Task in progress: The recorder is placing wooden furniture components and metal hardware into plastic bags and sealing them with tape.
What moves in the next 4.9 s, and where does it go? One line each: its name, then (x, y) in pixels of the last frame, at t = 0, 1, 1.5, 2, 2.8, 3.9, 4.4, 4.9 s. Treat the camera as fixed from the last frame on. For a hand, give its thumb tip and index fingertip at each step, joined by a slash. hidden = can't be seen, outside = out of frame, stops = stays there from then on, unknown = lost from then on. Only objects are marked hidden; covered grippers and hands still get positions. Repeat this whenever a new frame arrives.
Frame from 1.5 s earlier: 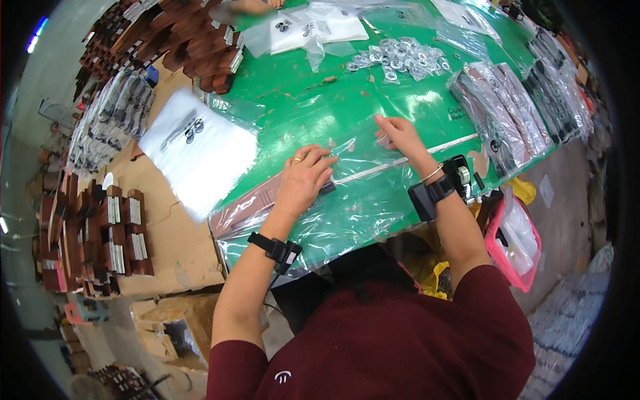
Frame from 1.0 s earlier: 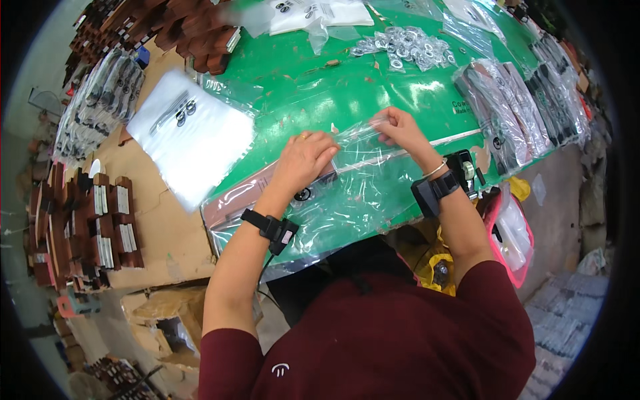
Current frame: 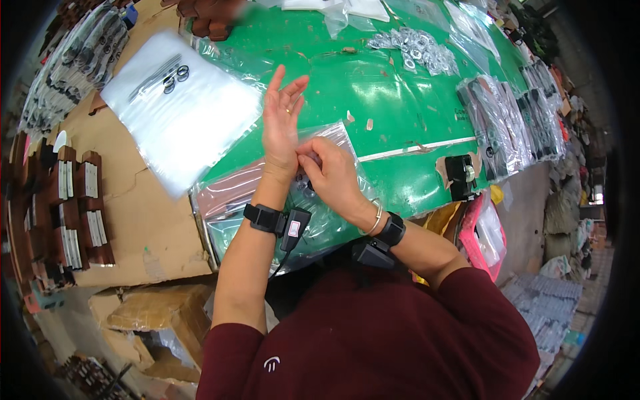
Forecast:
left hand: (265, 92)/(283, 70) (316, 151)/(311, 128) (312, 168)/(309, 122) (304, 173)/(310, 124) (307, 173)/(310, 145) (304, 196)/(294, 143) (300, 183)/(276, 121) (242, 210)/(243, 183)
right hand: (301, 159)/(301, 153) (371, 247)/(384, 217) (380, 211)/(382, 208) (363, 187)/(348, 175) (336, 153)/(330, 143) (334, 142)/(321, 133) (341, 143)/(322, 128) (330, 150)/(322, 136)

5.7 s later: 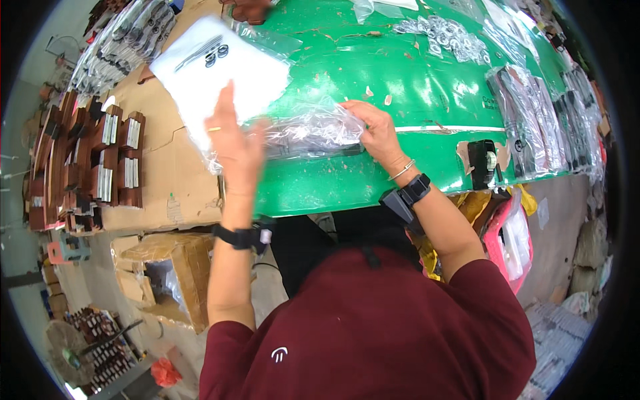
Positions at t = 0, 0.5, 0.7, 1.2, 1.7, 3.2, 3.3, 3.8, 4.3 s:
wooden furniture parts in clear plastic bag: (288, 136) (288, 142) (287, 144) (287, 144) (287, 140) (318, 155) stops
left hand: (261, 121)/(240, 89) (320, 121)/(330, 98) (319, 111)/(321, 108) (322, 107)/(312, 117) (319, 102)/(311, 113) (365, 150)/(353, 149) (364, 148)/(351, 152) (360, 142)/(357, 133) (358, 148)/(371, 137)
right hand: (356, 122)/(344, 112) (351, 127)/(346, 115) (343, 126)/(348, 115) (341, 101)/(351, 110) (335, 97)/(345, 103) (382, 134)/(382, 130) (382, 135)/(382, 131) (384, 134)/(377, 129) (385, 127)/(378, 119)

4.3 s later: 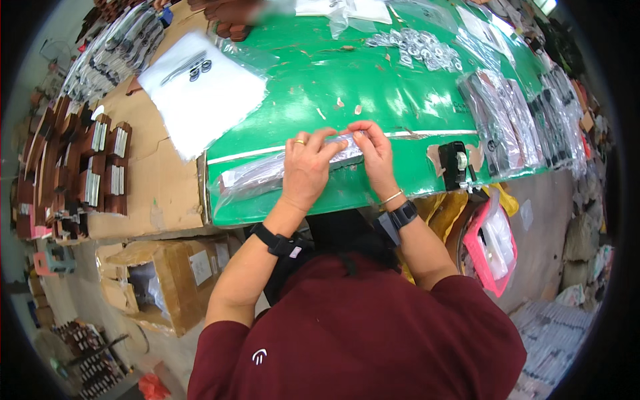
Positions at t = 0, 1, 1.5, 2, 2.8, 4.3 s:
wooden furniture parts in clear plastic bag: (292, 165) (326, 167) (325, 166) (325, 167) (327, 185) (314, 172)
left hand: (330, 155)/(343, 145) (365, 163)/(371, 144) (363, 162)/(370, 143) (365, 162)/(372, 143) (375, 185)/(389, 171) (368, 165)/(363, 128)
right hand: (356, 135)/(349, 128) (454, 169)/(466, 166) (467, 203)/(470, 195) (449, 193)/(449, 197) (394, 159)/(395, 163) (368, 174)/(364, 124)

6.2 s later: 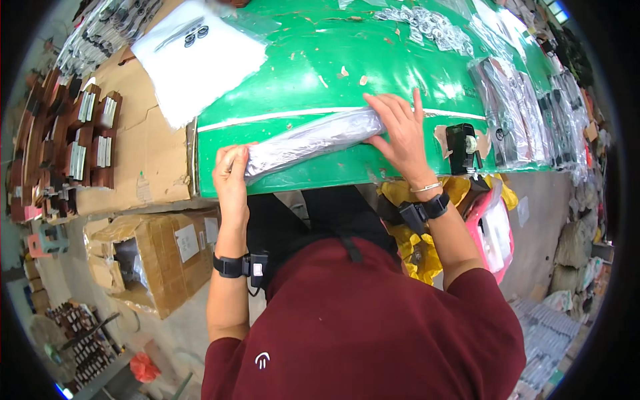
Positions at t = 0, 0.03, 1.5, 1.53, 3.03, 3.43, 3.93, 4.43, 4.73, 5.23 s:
wooden furniture parts in clear plastic bag: (312, 140) (312, 139) (307, 146) (307, 145) (325, 133) (323, 135) (323, 131) (327, 147) (333, 153) (332, 158)
left hand: (246, 148)/(252, 146) (245, 148)/(252, 146) (238, 159)/(249, 153) (239, 158)/(248, 150) (315, 150)/(327, 130) (315, 148)/(328, 128) (310, 145)/(322, 125) (327, 160)/(342, 140) (332, 174)/(351, 153) (341, 178)/(354, 157)
right hand: (370, 139)/(368, 97) (369, 139)/(365, 96) (345, 128)/(340, 110) (345, 128)/(340, 110) (459, 162)/(478, 152) (467, 154)/(478, 147) (461, 181)/(462, 178) (378, 146)/(379, 144) (366, 144)/(367, 144) (360, 146)/(364, 148)

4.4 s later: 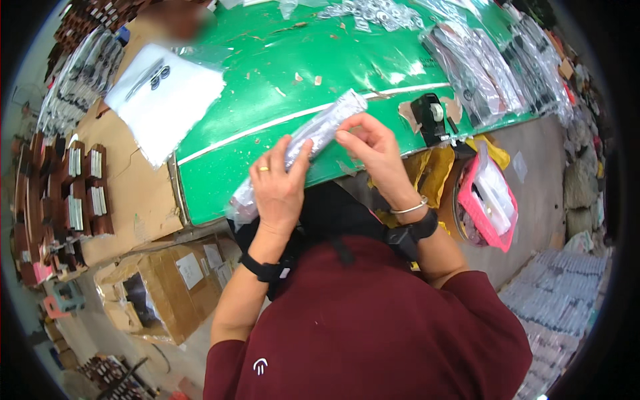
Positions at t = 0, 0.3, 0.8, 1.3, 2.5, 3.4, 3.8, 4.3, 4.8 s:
wooden furniture parts in clear plastic bag: (296, 152) (303, 157) (303, 161) (303, 157) (292, 156) (282, 161) (276, 115) (311, 116) (316, 116)
left hand: (299, 165)/(308, 143) (307, 177)/(320, 152) (317, 178)/(324, 155) (311, 174)/(320, 153) (291, 183)/(264, 143) (227, 188)/(237, 185) (235, 152)/(238, 146) (290, 182)/(289, 173) (286, 181)/(284, 170)
right hand: (342, 139)/(343, 136) (330, 139)/(332, 139) (327, 143)/(332, 145) (327, 149)/(334, 137) (314, 157)/(290, 127) (319, 154)/(300, 124) (322, 101)/(302, 83) (420, 117)/(431, 95) (440, 127)/(448, 118)

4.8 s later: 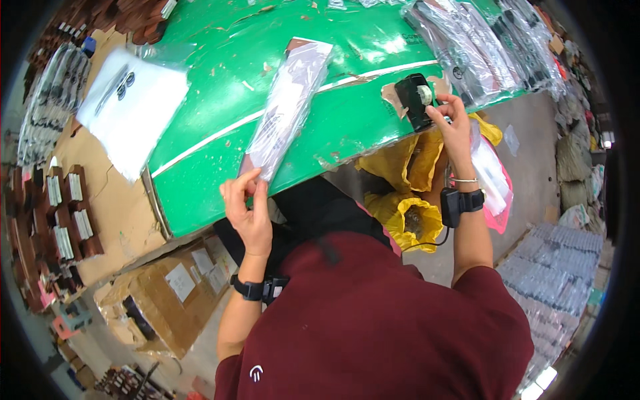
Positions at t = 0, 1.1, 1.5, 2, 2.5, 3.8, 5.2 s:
wooden furniture parts in clear plastic bag: (287, 110) (288, 111) (284, 111) (282, 109) (288, 109) (284, 115) (260, 104)
left hand: (262, 184)/(258, 174) (261, 180)/(255, 165) (266, 180)/(255, 167) (266, 176)/(251, 160) (259, 185)/(241, 164) (271, 183)/(239, 161) (127, 183)/(147, 155)
right hand: (426, 109)/(434, 99) (398, 150)/(397, 151) (264, 165)/(270, 164) (270, 163)/(282, 162) (267, 174)/(283, 160) (280, 173)/(282, 163) (351, 69)/(321, 33)

